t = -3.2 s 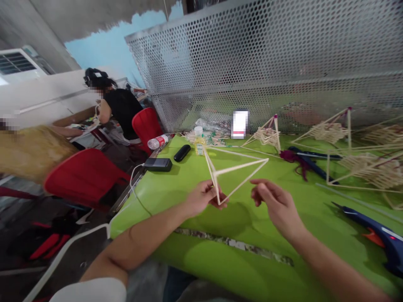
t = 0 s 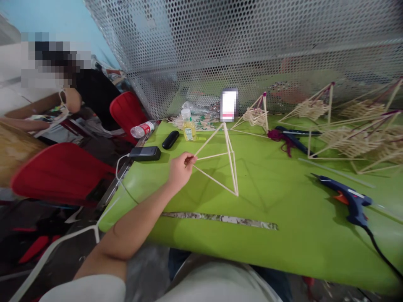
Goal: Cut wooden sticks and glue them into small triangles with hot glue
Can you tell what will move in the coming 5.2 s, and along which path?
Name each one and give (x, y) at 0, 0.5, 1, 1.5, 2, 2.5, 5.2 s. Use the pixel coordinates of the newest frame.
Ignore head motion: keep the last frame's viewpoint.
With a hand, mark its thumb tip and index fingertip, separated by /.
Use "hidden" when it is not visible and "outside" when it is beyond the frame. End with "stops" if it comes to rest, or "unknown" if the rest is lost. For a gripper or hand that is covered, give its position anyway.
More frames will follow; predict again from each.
wooden stick pyramid frame: (222, 160) (239, 182) (234, 185) (238, 180) (243, 185) (230, 179) (225, 185)
left hand: (197, 158)/(196, 160) (210, 179)/(211, 182) (213, 183)/(213, 168) (326, 262)/(283, 242) (246, 163)/(245, 153) (240, 177)/(243, 170) unknown

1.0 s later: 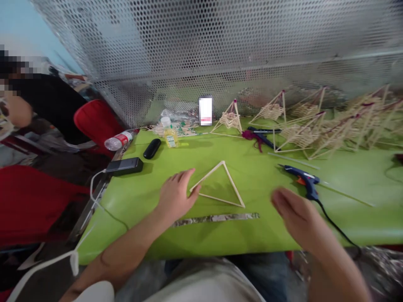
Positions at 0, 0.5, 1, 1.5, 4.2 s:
wooden stick pyramid frame: (220, 186) (223, 182) (228, 185) (216, 182) (213, 188)
left hand: (201, 188)/(199, 173) (296, 238)/(265, 229) (227, 166)/(226, 156) (224, 179)/(226, 173) unknown

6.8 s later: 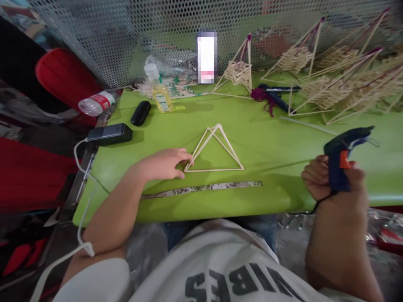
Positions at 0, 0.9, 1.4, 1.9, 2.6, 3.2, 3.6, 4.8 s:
wooden stick pyramid frame: (215, 152) (204, 130) (204, 124) (203, 124) (199, 119) (198, 119) (192, 122) (192, 122)
blue hot glue gun: (341, 153) (283, 121) (311, 142) (313, 140) (314, 139) hidden hidden hidden
left hand: (185, 175)/(191, 168) (185, 148)/(180, 150) (186, 145)/(181, 148) (185, 146)/(181, 148) (186, 143)/(181, 142) (185, 142)/(183, 143) (183, 143)/(184, 147) (181, 145)/(181, 149)
right hand: (342, 161)/(321, 164) (271, 124)/(271, 130) (298, 148)/(297, 150) unknown

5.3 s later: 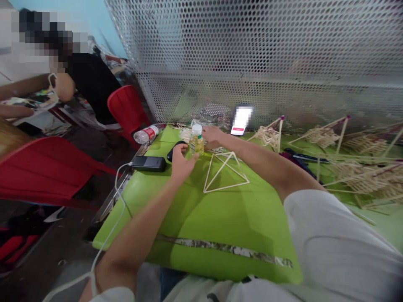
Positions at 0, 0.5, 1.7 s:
small bottle of yellow liquid: (197, 141) (183, 137) (158, 127)
large bundle of wrapped chopsticks: (190, 134) (198, 138) (191, 137)
left hand: (197, 155)/(187, 148) (193, 138)/(182, 134) (168, 129)/(157, 128)

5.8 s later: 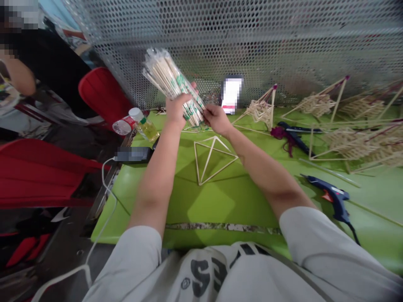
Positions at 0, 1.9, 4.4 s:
large bundle of wrapped chopsticks: (176, 88) (150, 86) (61, 68)
small bunch of wrapped chopsticks: hidden (189, 114) (168, 96)
left hand: (194, 89)/(192, 88) (166, 101)/(150, 81) (109, 87)/(76, 66)
right hand: (202, 107)/(200, 115) (202, 117)/(200, 114) (164, 115)/(168, 115)

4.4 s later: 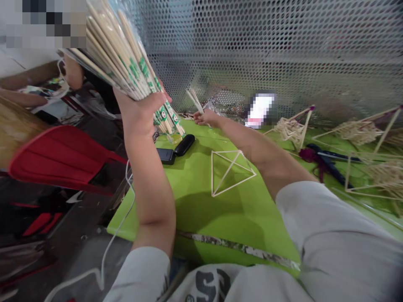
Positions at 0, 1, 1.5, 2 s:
large bundle of wrapped chopsticks: (133, 74) (126, 67) (208, 101) (216, 115)
small bunch of wrapped chopsticks: (197, 103) (197, 116) (242, 108) (227, 124)
left hand: (167, 93)/(142, 73) (160, 98)/(130, 66) (219, 112)/(206, 98) (226, 131)/(215, 121)
right hand: (190, 120)/(194, 120) (207, 127)/(204, 115) (235, 123)/(235, 126) (219, 129)/(220, 133)

